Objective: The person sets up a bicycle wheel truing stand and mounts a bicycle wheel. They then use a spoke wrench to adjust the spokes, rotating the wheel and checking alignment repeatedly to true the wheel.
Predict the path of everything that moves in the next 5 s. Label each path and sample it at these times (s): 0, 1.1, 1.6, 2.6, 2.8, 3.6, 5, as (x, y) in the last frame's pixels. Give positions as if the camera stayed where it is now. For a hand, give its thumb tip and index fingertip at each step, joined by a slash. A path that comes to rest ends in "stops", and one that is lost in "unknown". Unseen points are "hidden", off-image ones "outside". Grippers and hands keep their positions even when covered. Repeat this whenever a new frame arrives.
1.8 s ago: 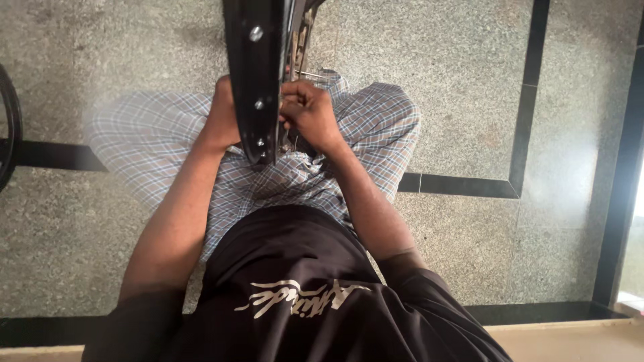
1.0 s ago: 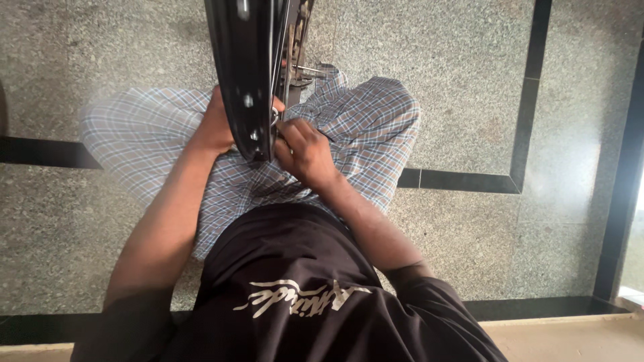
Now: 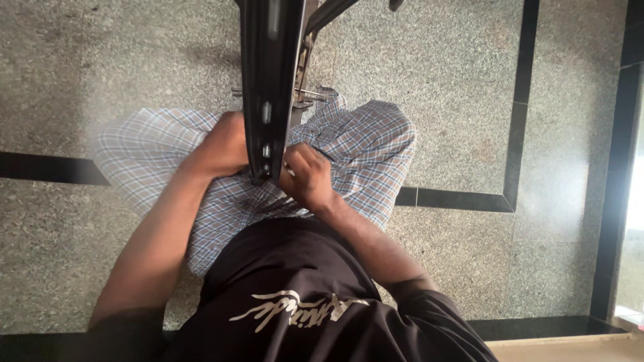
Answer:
black spoked bicycle wheel: (270, 75) outside outside outside outside outside outside
small metal spoke wrench: (289, 169) (304, 115) hidden hidden hidden hidden hidden
left hand: (274, 144)/(271, 138) (257, 136)/(255, 103) (282, 102)/(270, 52) (239, 98)/(239, 19) (250, 64)/outside (276, 104)/(236, 12) (267, 132)/(248, 83)
right hand: (280, 162)/(283, 155) (288, 121)/(273, 79) (304, 65)/(258, 5) (288, 36)/(291, 25) (311, 39)/(288, 17) (270, 69)/(246, 13) outside

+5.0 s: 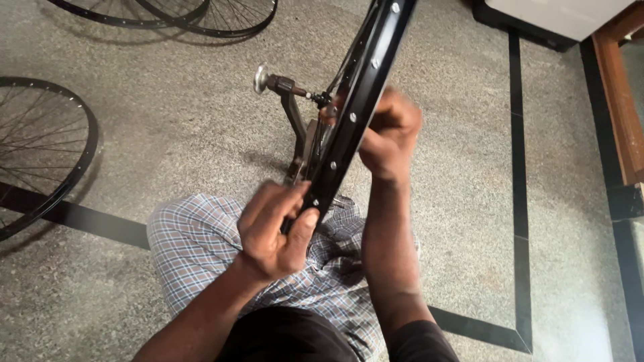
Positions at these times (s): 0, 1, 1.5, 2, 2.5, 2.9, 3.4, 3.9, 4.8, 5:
black spoked bicycle wheel: (354, 101) (356, 98) (358, 90) (358, 91) (354, 103) (357, 97) (354, 105) (352, 104) (348, 113) (343, 125)
left hand: (312, 205)/(308, 174) (327, 170)/(318, 134) (330, 161)/(328, 123) (326, 166)/(318, 128) (313, 198)/(312, 175) (316, 192)/(317, 174) (307, 188)/(317, 170) (329, 173)/(324, 134) (276, 184)/(287, 157) (279, 184)/(303, 188)
right hand: (349, 117)/(357, 115) (325, 164)/(328, 150) (327, 159)/(329, 125) (321, 134)/(337, 116) (355, 127)/(333, 97) (349, 108)/(360, 79) (366, 156)/(372, 146) (335, 179)/(330, 164) (304, 184)/(322, 169) (291, 197)/(313, 199)

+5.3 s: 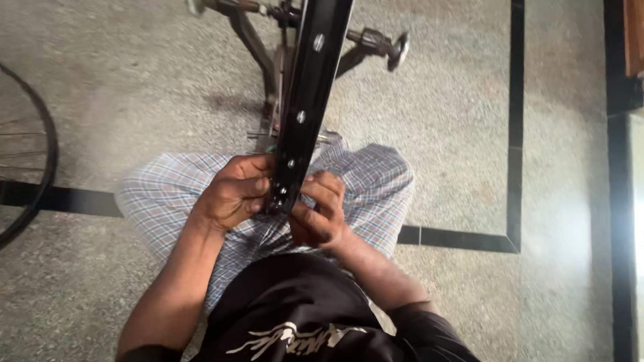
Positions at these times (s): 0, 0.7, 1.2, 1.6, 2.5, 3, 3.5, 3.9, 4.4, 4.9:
black spoked bicycle wheel: (310, 85) (298, 105) (259, 107) (290, 104) (283, 120) (281, 119) (274, 125) (286, 125) (287, 115) (297, 107)
small metal spoke wrench: hidden hidden hidden (295, 212) (303, 176) (306, 162) hidden hidden hidden hidden
left hand: (267, 176)/(292, 165) (293, 121)/(291, 116) (287, 157)/(277, 158) (268, 177)/(279, 173) (289, 159)/(278, 151) (289, 126)/(292, 130) (296, 154)/(294, 133) (285, 162)/(282, 153) (266, 173)/(277, 171) (286, 157)/(284, 156)
right hand: (292, 204)/(292, 201) (302, 190)/(303, 181) (269, 209)/(272, 205) (271, 214)/(286, 205) (293, 176)/(293, 163) (302, 160)/(299, 148) (287, 154)/(283, 148) (294, 164)/(292, 158) (263, 211)/(278, 209) (277, 203)/(272, 196)

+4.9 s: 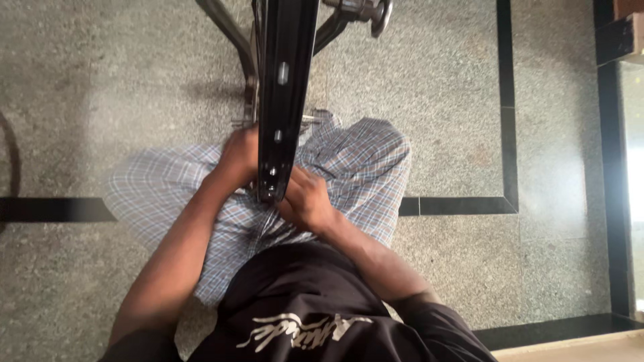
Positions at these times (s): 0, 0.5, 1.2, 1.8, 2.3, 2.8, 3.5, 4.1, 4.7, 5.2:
black spoked bicycle wheel: (282, 85) (289, 83) (283, 84) (293, 83) (292, 86) (278, 87) (262, 89) (257, 94) (267, 94) (255, 99)
small metal spoke wrench: hidden hidden hidden hidden hidden (322, 126) (316, 122) (308, 123) stops
left hand: (277, 141)/(274, 139) (273, 142)/(261, 138) (279, 136)/(272, 119) (275, 167)/(284, 153) (273, 124)/(266, 105) unknown
right hand: (273, 190)/(267, 183) (273, 188)/(271, 180) (276, 187)/(272, 180) (292, 173)/(290, 168) (282, 148)/(281, 137) (327, 113)/(328, 102) (316, 122)/(317, 113) (308, 125)/(306, 116) stops

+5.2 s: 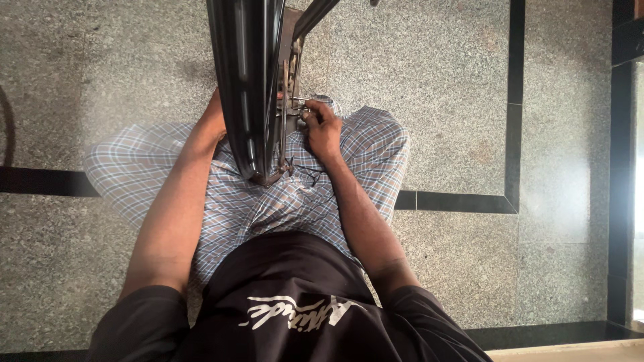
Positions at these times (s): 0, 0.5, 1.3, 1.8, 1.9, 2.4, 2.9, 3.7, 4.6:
black spoked bicycle wheel: (249, 80) (250, 79) (252, 81) (253, 85) (259, 87) (247, 87) (252, 88) (257, 95) outside
small metal spoke wrench: (306, 115) (314, 67) (296, 131) (297, 144) (296, 145) (289, 153) (278, 165) hidden hidden
left hand: (263, 88)/(271, 83) (266, 102)/(273, 93) (266, 101)/(271, 90) (233, 90)/(263, 90) (247, 97)/(260, 96) (268, 99)/(274, 93) (264, 89)/(272, 87) (277, 151)/(256, 128) (258, 134)/(258, 136)
right hand: (306, 114)/(304, 105) (316, 70)/(318, 56) (299, 133)/(292, 119) (301, 147)/(295, 138) (295, 149)/(290, 144) (273, 157)/(271, 142) (262, 178)/(273, 171) (275, 136)/(268, 127) (273, 143)/(263, 130)

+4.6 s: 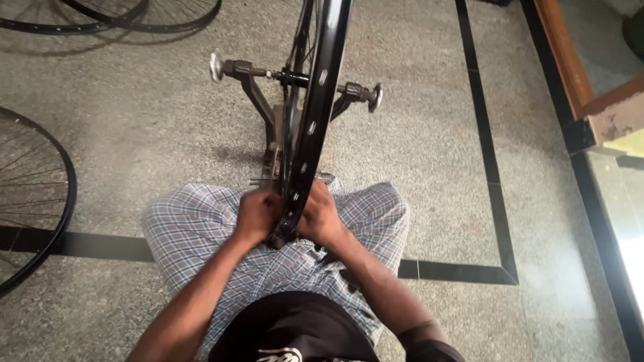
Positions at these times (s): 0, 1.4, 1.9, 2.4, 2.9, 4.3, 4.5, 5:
black spoked bicycle wheel: (312, 101) (313, 60) (314, 66) (309, 64) (312, 66) (313, 57) (312, 55) (314, 52)
left hand: (280, 199)/(280, 202) (271, 129)/(277, 113) (286, 131)/(280, 109) (273, 109)/(279, 94) (285, 147)/(273, 123) (292, 124)/(292, 115) (294, 128)/(291, 117) (292, 126)/(287, 106)
right hand: (296, 203)/(289, 193) (297, 148)/(294, 114) (302, 128)/(316, 114) (319, 121)/(309, 98) (279, 99)/(315, 105) (323, 105)/(300, 87) (310, 128)/(306, 94) (315, 125)/(313, 116)

